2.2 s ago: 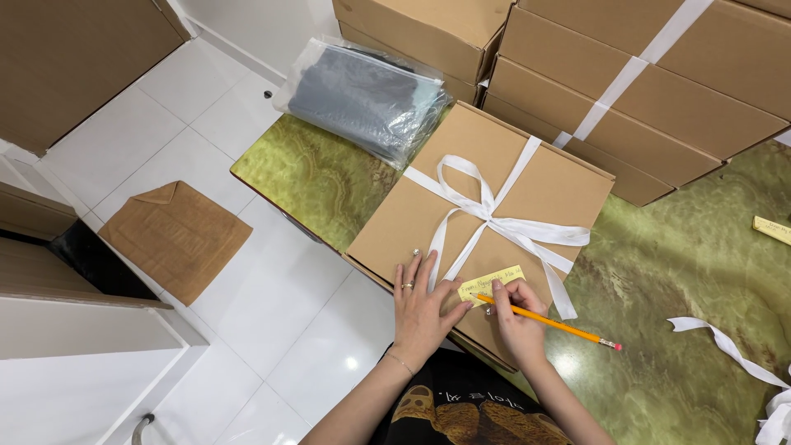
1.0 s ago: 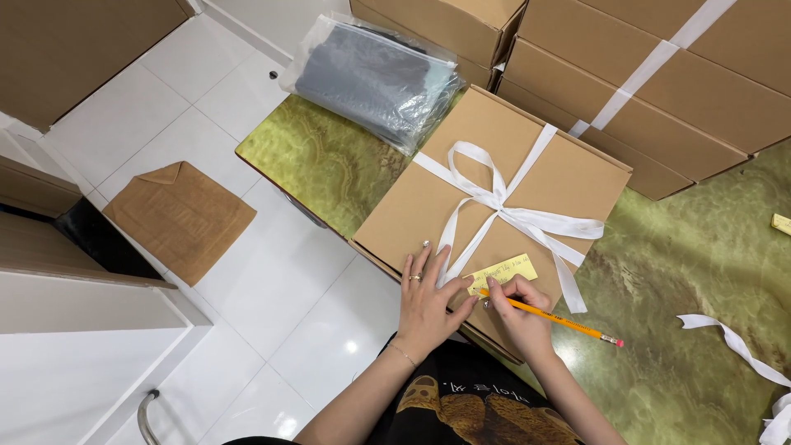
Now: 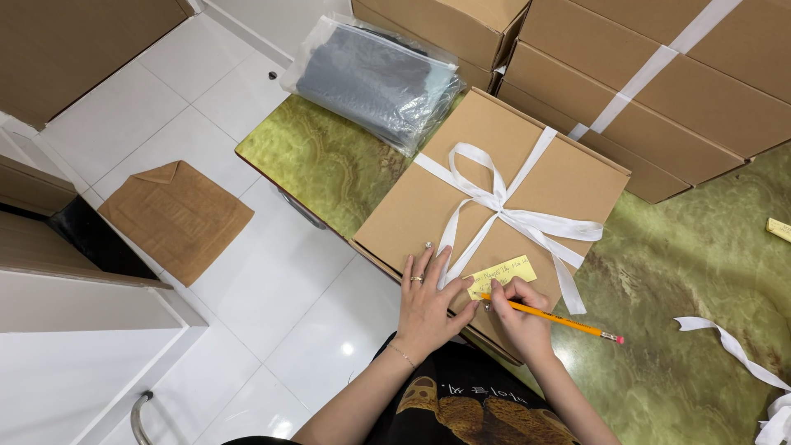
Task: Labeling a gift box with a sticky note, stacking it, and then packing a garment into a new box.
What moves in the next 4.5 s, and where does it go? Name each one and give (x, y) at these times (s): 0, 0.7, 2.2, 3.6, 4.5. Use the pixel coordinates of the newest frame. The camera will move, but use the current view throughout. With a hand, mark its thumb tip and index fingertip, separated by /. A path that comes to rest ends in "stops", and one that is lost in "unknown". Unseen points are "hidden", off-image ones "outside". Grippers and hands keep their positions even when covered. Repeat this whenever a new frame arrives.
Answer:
orange pencil: (550, 318) (554, 318) (566, 317) (575, 321) (573, 319)
right hand: (494, 283)/(497, 307) (501, 279)/(501, 305) (517, 279)/(514, 304) (527, 281)/(523, 305) (526, 276)/(522, 301)

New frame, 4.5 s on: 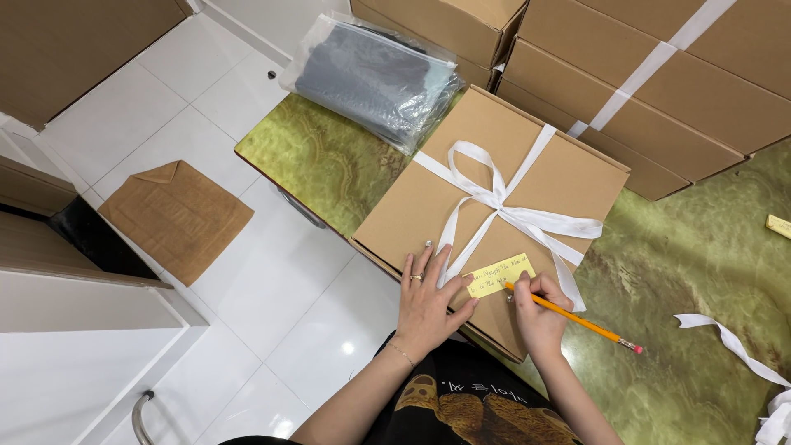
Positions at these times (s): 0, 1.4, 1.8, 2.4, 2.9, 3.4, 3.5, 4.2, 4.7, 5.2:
orange pencil: (572, 318) (609, 298) (657, 279) (625, 288) stops
yellow sticky note: (499, 274) (497, 276) (499, 289) (504, 293) (547, 214) (491, 216) (485, 220) (499, 218) stops
cardboard gift box with white bow: (492, 216) (492, 216) (492, 216) (492, 216) (492, 216) (492, 216) (492, 216) (502, 214) (533, 271) (639, 363)
left hand: (477, 299)/(470, 278) (477, 295)/(469, 279) (478, 297)/(464, 278) (483, 289)/(475, 288) (487, 257)/(476, 242) (473, 251)/(468, 257) (474, 254)/(470, 258) (374, 224)/(380, 234) (396, 313)/(388, 326) outside/(403, 388)
right hand: (526, 275)/(521, 299) (549, 261)/(550, 286) (635, 281)/(636, 306) (618, 269)/(619, 271) (566, 218)/(573, 209) (513, 204)/(517, 204) (505, 207)/(506, 206) (563, 303)/(549, 308) (622, 344)/(606, 337) outside

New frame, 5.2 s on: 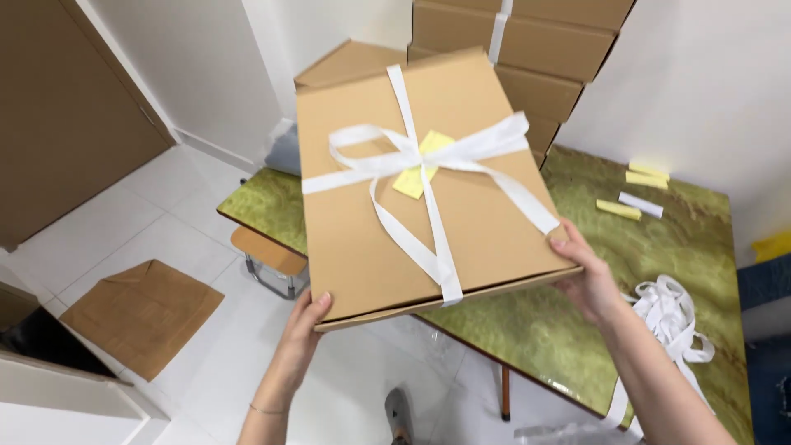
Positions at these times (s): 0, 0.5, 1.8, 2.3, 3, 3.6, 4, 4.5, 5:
cardboard gift box with white bow: (426, 185) outside outside outside outside outside stops
left hand: (327, 295)/(337, 277) (350, 50)/(362, 50) outside outside outside outside outside (438, 97)/(446, 89) (431, 198)/(440, 193)
right hand: (557, 245)/(545, 220) outside outside outside outside outside outside (579, 122)/(570, 112) (553, 217)/(540, 215)

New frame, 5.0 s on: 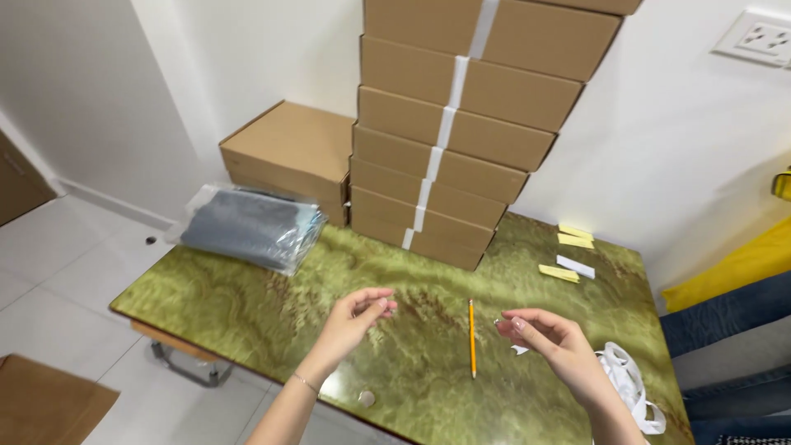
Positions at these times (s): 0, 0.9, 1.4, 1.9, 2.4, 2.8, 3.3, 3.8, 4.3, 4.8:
plain cardboard mailer box: (290, 146) (290, 146) (290, 146) (292, 136) (289, 138) (261, 153) (272, 253) (361, 339) (368, 357) (372, 314)
left hand: (385, 302)/(393, 293) (132, 284)/(150, 279) (169, 223)/(181, 222) (227, 149)/(224, 156) (224, 128)/(227, 146) (171, 174)/(175, 175) (140, 319)/(146, 306) (231, 356)/(240, 349) (241, 384)/(246, 405) (255, 189)/(266, 179)
right hand: (517, 325)/(502, 319) (319, 238)/(325, 236) (341, 200)/(349, 204) (341, 185)/(351, 197) (346, 179)/(351, 199) (326, 203)/(329, 213) (360, 328)/(367, 332) (448, 442)/outside (472, 441)/outside (439, 407)/(451, 398)

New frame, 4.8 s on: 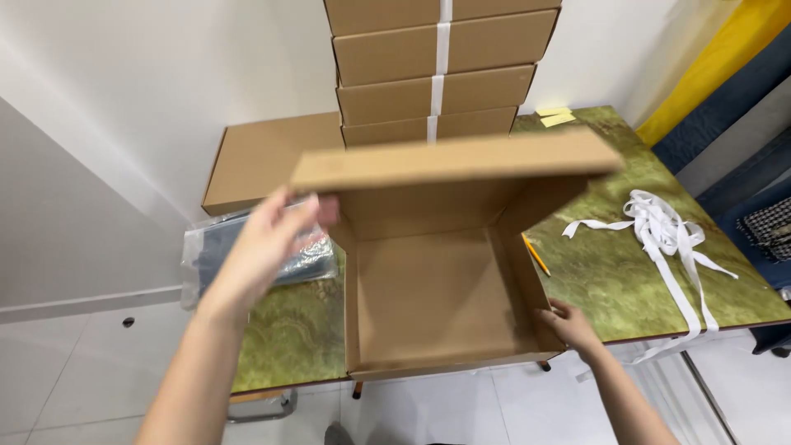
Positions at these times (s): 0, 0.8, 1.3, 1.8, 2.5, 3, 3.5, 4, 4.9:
plain cardboard mailer box: (445, 266) (445, 232) (440, 214) (440, 214) (440, 214) (440, 214) (440, 214) (440, 214) (443, 234)
dark garment in clear plastic bag: (235, 253) (235, 253) (235, 253) (264, 256) (253, 255) (244, 281) (434, 270) (427, 273) (424, 282)
left hand: (323, 194)/(302, 182) (313, 199)/(322, 196) (185, 267)/(182, 276) (214, 271)/(217, 283) (200, 247)/(199, 249) (159, 280)/(173, 274) (350, 251)/(355, 247) (365, 324)/(368, 329) (322, 211)/(331, 211)
right hand: (534, 311)/(534, 299) (536, 312)/(547, 302) (324, 269)/(322, 261) (319, 243)/(342, 253) (318, 219)/(326, 225) (367, 277)/(364, 275) (560, 260)/(561, 267) (549, 285)/(535, 289) (537, 289)/(538, 284)

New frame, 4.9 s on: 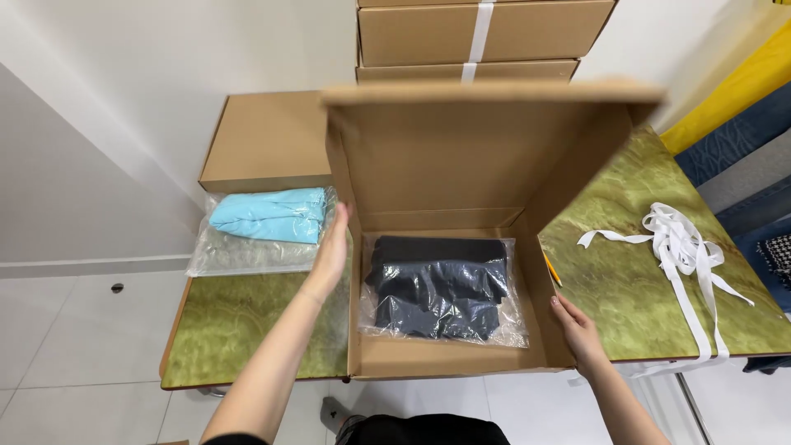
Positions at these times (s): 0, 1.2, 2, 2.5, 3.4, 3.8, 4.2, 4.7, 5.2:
plain cardboard mailer box: (460, 235) (452, 312) (487, 224) (480, 205) (487, 298) (454, 294) (448, 284) stops
loose white ribbon bundle: (680, 244) (680, 244) (680, 244) (680, 244) (680, 244) (680, 244) (680, 244) (680, 244) (684, 264)
left hand: (338, 205)/(344, 202) (343, 362)/(347, 351) (346, 229)/(327, 215) (345, 179)/(321, 161) (345, 324)/(326, 276) (357, 365)/(339, 336) (376, 361)/(341, 328) (601, 317)/(609, 308) (713, 315)/(718, 337)
right hand: (553, 302)/(552, 295) (563, 356)/(553, 367) (627, 212)/(621, 199) (622, 162)/(620, 143) (632, 323)/(659, 282) (573, 357)/(565, 348) (580, 353)/(570, 343) (677, 332)/(711, 329) (723, 277)/(710, 278)

